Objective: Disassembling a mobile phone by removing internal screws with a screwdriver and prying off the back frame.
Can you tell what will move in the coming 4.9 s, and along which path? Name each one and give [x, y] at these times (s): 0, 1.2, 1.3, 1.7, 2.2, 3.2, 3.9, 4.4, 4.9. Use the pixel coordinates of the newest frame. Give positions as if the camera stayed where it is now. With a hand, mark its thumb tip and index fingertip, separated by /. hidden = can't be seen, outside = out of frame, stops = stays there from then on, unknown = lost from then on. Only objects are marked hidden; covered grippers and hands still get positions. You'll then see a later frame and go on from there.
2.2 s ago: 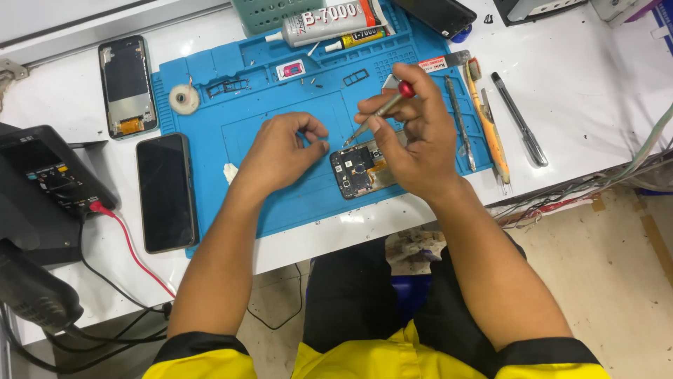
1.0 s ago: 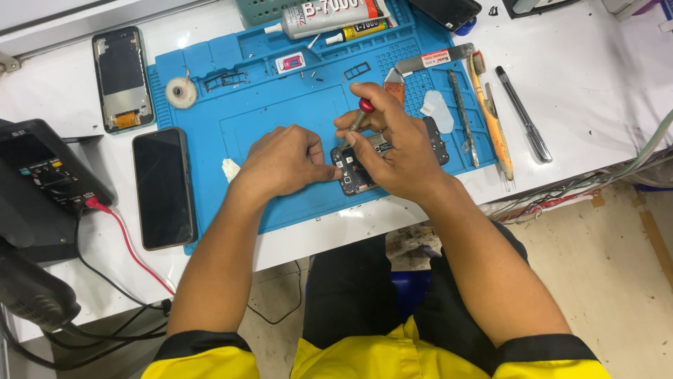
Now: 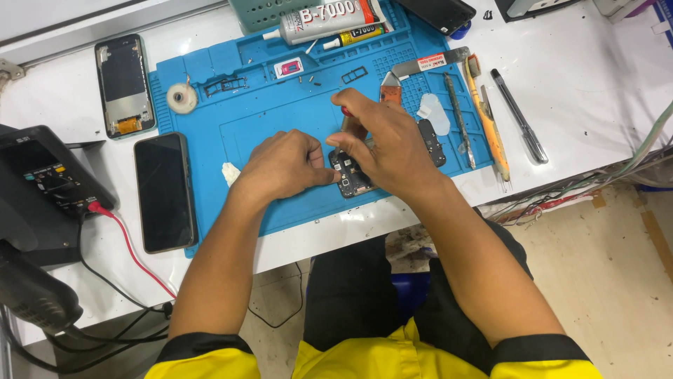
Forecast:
silver precision screwdriver with red cap: [344, 128] [344, 128] [342, 127] [351, 126] [385, 99] [394, 96] [392, 98] [402, 95] [399, 98]
left hand: [335, 175]/[318, 178] [333, 176]/[318, 179] [333, 176]/[319, 179] [339, 166]/[334, 157] [345, 134]/[345, 133] [344, 126]/[347, 125] [336, 121]/[339, 132] [330, 115]/[341, 130] [330, 116]/[339, 131]
right hand: [331, 136]/[331, 97] [334, 141]/[334, 97] [337, 141]/[331, 98] [351, 134]/[349, 86] [375, 103]/[411, 55] [389, 95]/[429, 49] [388, 99]/[432, 50] [399, 97]/[451, 49] [394, 104]/[439, 58]

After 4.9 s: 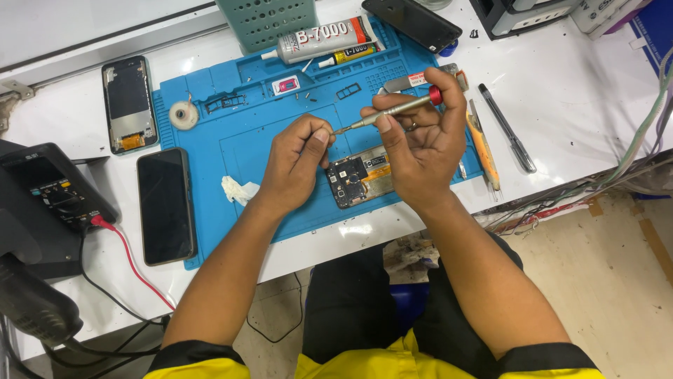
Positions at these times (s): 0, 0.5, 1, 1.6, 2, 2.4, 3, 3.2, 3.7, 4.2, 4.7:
silver precision screwdriver with red cap: [387, 113] [390, 112] [362, 154] [354, 167] [354, 167] [351, 166] [345, 170] [341, 174] [343, 172] [335, 180] [342, 168]
left hand: [323, 130]/[333, 145] [321, 131]/[336, 138] [345, 176]/[348, 153] [344, 196]/[347, 163] [344, 197]/[347, 164] [339, 194]/[348, 158] [328, 160]/[333, 143] [326, 157]/[328, 142] [322, 148]/[326, 139] [319, 155]/[327, 140] [330, 149]/[334, 147]
right hand: [383, 118]/[423, 76] [387, 115]/[427, 72] [358, 165]/[356, 116] [350, 176]/[340, 132] [350, 177]/[339, 134] [354, 175]/[335, 128] [345, 175]/[325, 133] [343, 180]/[320, 142] [331, 177]/[323, 145] [335, 183]/[311, 156] [328, 176]/[322, 138]

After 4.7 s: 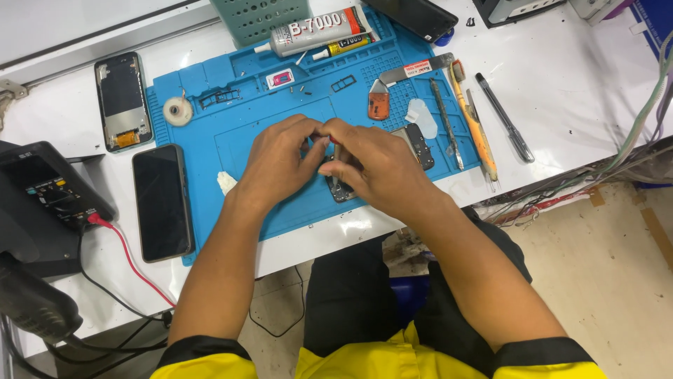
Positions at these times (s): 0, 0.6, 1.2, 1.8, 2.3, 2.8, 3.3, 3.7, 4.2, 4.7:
silver precision screwdriver with red cap: [335, 161] [330, 169] [331, 167] [384, 107] [382, 107] [381, 109] [387, 106] [386, 109] [383, 111] [381, 113]
left hand: [325, 142]/[329, 140] [321, 147]/[329, 142] [322, 145]/[330, 140] [331, 134]/[341, 131] [345, 146]/[345, 142] [336, 144]/[340, 146] [332, 141]/[340, 142] stops
right hand: [323, 170]/[315, 131] [325, 179]/[307, 147] [330, 174]/[311, 137] [381, 107]/[411, 55] [378, 107]/[409, 57] [374, 112]/[403, 63] [386, 106]/[424, 56] [383, 110]/[417, 63] [381, 114]/[411, 68] [376, 119]/[406, 73]

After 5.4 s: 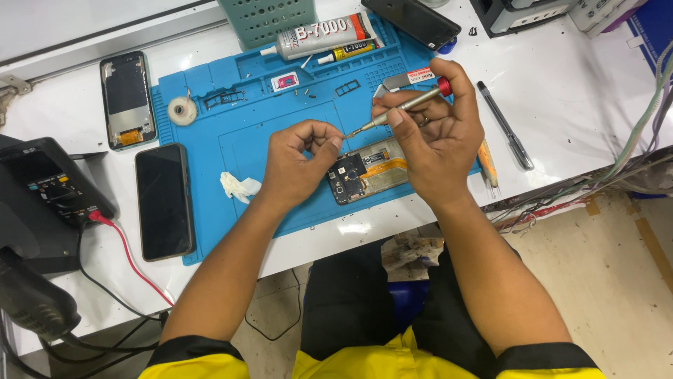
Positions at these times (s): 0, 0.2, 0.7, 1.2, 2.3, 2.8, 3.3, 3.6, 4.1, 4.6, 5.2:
silver precision screwdriver with red cap: [396, 111] [396, 111] [399, 111] [388, 124] [377, 132] [378, 131] [378, 131] [374, 135] [356, 150] [344, 161] [343, 160]
left hand: [339, 139]/[342, 141] [339, 138]/[343, 141] [342, 138]/[347, 139] [343, 158]/[337, 146] [346, 181]/[349, 178] [347, 184]/[348, 180] [343, 185]/[350, 177] [332, 171]/[340, 165] [334, 170]/[328, 159] [332, 163]/[328, 158] [323, 160]/[322, 149]
right hand: [393, 111]/[430, 66] [393, 111]/[433, 64] [396, 108]/[431, 63] [381, 122]/[399, 78] [369, 140]/[372, 97] [368, 137]/[376, 93] [370, 137]/[377, 91] [368, 142]/[373, 98] [349, 156]/[350, 113] [343, 168]/[334, 128] [331, 166]/[327, 133]

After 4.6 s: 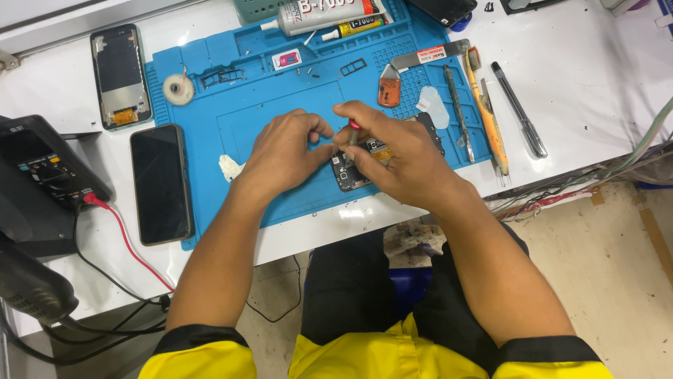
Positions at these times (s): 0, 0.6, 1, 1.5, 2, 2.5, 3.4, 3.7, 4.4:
silver precision screwdriver with red cap: [350, 145] [349, 144] [349, 141] [348, 142] [343, 149] [350, 136] [388, 114] [392, 113] [413, 105]
left hand: [336, 147]/[331, 142] [327, 144]/[326, 133] [330, 138]/[326, 129] [330, 137]/[327, 128] [331, 139]/[324, 139] [332, 141]/[332, 139] [351, 145]/[354, 147] [344, 136]/[341, 139] [344, 130]/[342, 128]
right hand: [348, 152]/[340, 109] [335, 150]/[333, 115] [342, 146]/[332, 111] [332, 153]/[328, 121] [337, 158]/[324, 129] [338, 149]/[335, 112] [377, 111]/[407, 73] [384, 107]/[421, 72] [410, 98]/[457, 64]

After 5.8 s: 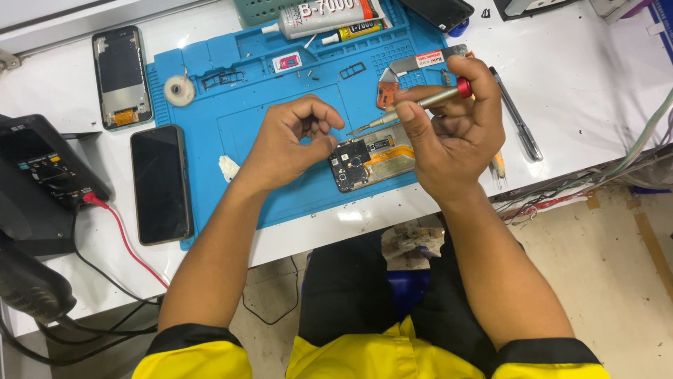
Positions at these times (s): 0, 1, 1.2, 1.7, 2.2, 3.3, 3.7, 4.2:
silver precision screwdriver with red cap: [408, 111] [359, 150] [353, 159] [352, 161] [356, 162] [358, 146] [350, 153] [363, 127]
left hand: [333, 138]/[342, 127] [334, 150]/[338, 124] [332, 151]/[338, 124] [336, 187]/[346, 144] [346, 188]/[345, 145] [341, 189]/[348, 139] [345, 190]/[347, 145] [344, 196]/[348, 140]
right hand: [404, 102]/[448, 63] [350, 158]/[339, 121] [346, 169]/[334, 136] [341, 172]/[325, 133] [353, 167]/[336, 123] [345, 151]/[340, 116] [346, 162]/[329, 131] [357, 147]/[359, 71]

